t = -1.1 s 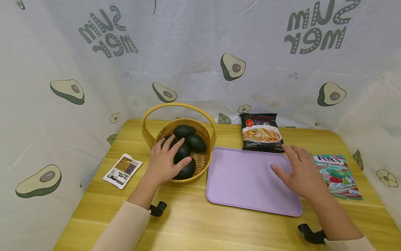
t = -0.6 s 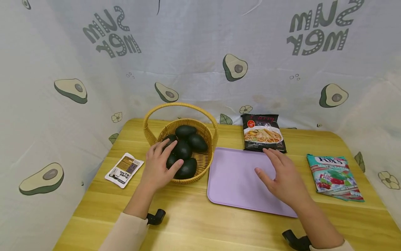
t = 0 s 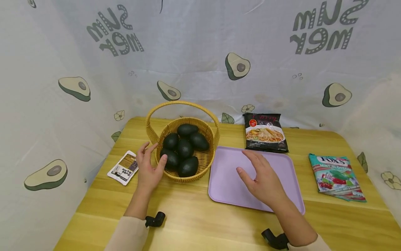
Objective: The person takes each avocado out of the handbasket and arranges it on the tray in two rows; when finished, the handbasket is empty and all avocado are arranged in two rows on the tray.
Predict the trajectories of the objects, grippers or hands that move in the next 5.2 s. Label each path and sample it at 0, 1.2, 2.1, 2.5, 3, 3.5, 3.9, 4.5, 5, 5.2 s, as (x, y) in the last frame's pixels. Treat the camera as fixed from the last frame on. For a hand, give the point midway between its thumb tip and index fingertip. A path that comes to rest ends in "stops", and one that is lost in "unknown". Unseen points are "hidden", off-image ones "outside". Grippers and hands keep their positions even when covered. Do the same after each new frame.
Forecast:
dark green avocado: (185, 148) (185, 148) (185, 148) (184, 147) (183, 147) (182, 143) (183, 137) (200, 144) (219, 141) (227, 140)
right hand: (248, 161) (205, 156) (187, 146) (185, 145) (186, 146) (185, 140) (186, 137) (207, 146) (228, 143) (237, 141)

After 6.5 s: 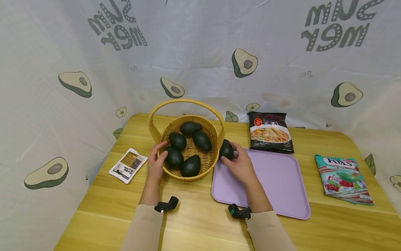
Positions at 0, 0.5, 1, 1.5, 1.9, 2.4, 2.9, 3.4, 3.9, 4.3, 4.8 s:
dark green avocado: (191, 166) (191, 166) (191, 166) (191, 166) (191, 166) (189, 168) (189, 167) (191, 157) (203, 153) (220, 153) (245, 149)
right hand: (234, 150) (240, 145) (226, 146) (204, 157) (194, 161) (193, 167) (193, 167) (195, 156) (209, 152) (228, 151) (253, 143)

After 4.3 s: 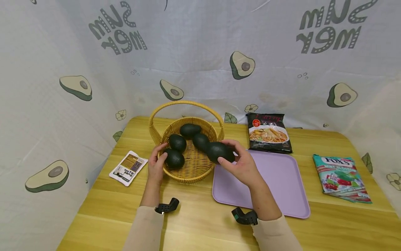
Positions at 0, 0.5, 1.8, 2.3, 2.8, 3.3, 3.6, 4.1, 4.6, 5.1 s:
dark green avocado: (220, 153) (245, 149) (260, 155) (259, 157) stops
right hand: (228, 151) (252, 143) (267, 149) (268, 152) (269, 151) (270, 151) (273, 147) (263, 151) (268, 152) (267, 151)

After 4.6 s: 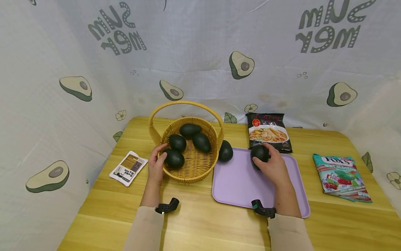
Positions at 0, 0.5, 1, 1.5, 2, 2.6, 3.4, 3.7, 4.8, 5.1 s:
dark green avocado: (174, 159) (174, 159) (174, 159) (174, 159) (174, 159) (174, 159) (172, 158) (173, 158) (217, 167) (239, 168)
right hand: (268, 151) (267, 151) (266, 151) (269, 148) (240, 146) (187, 157) (177, 158) (180, 157) (224, 170) (247, 171)

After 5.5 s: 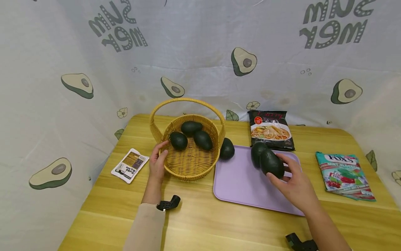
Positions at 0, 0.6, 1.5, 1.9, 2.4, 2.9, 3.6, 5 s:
dark green avocado: (272, 164) (295, 162) stops
right hand: (280, 165) (305, 161) (304, 158) (304, 158) (305, 159) (307, 155) (265, 163) (202, 137)

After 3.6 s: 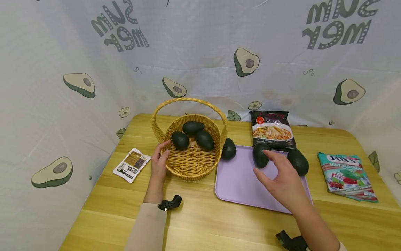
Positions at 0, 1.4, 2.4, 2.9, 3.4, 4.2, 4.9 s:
dark green avocado: (205, 140) (201, 139) (194, 147) (190, 153) (189, 149) (196, 147) (216, 156)
right hand: (267, 163) (203, 137) (197, 146) (192, 153) (190, 148) (201, 144) (224, 148)

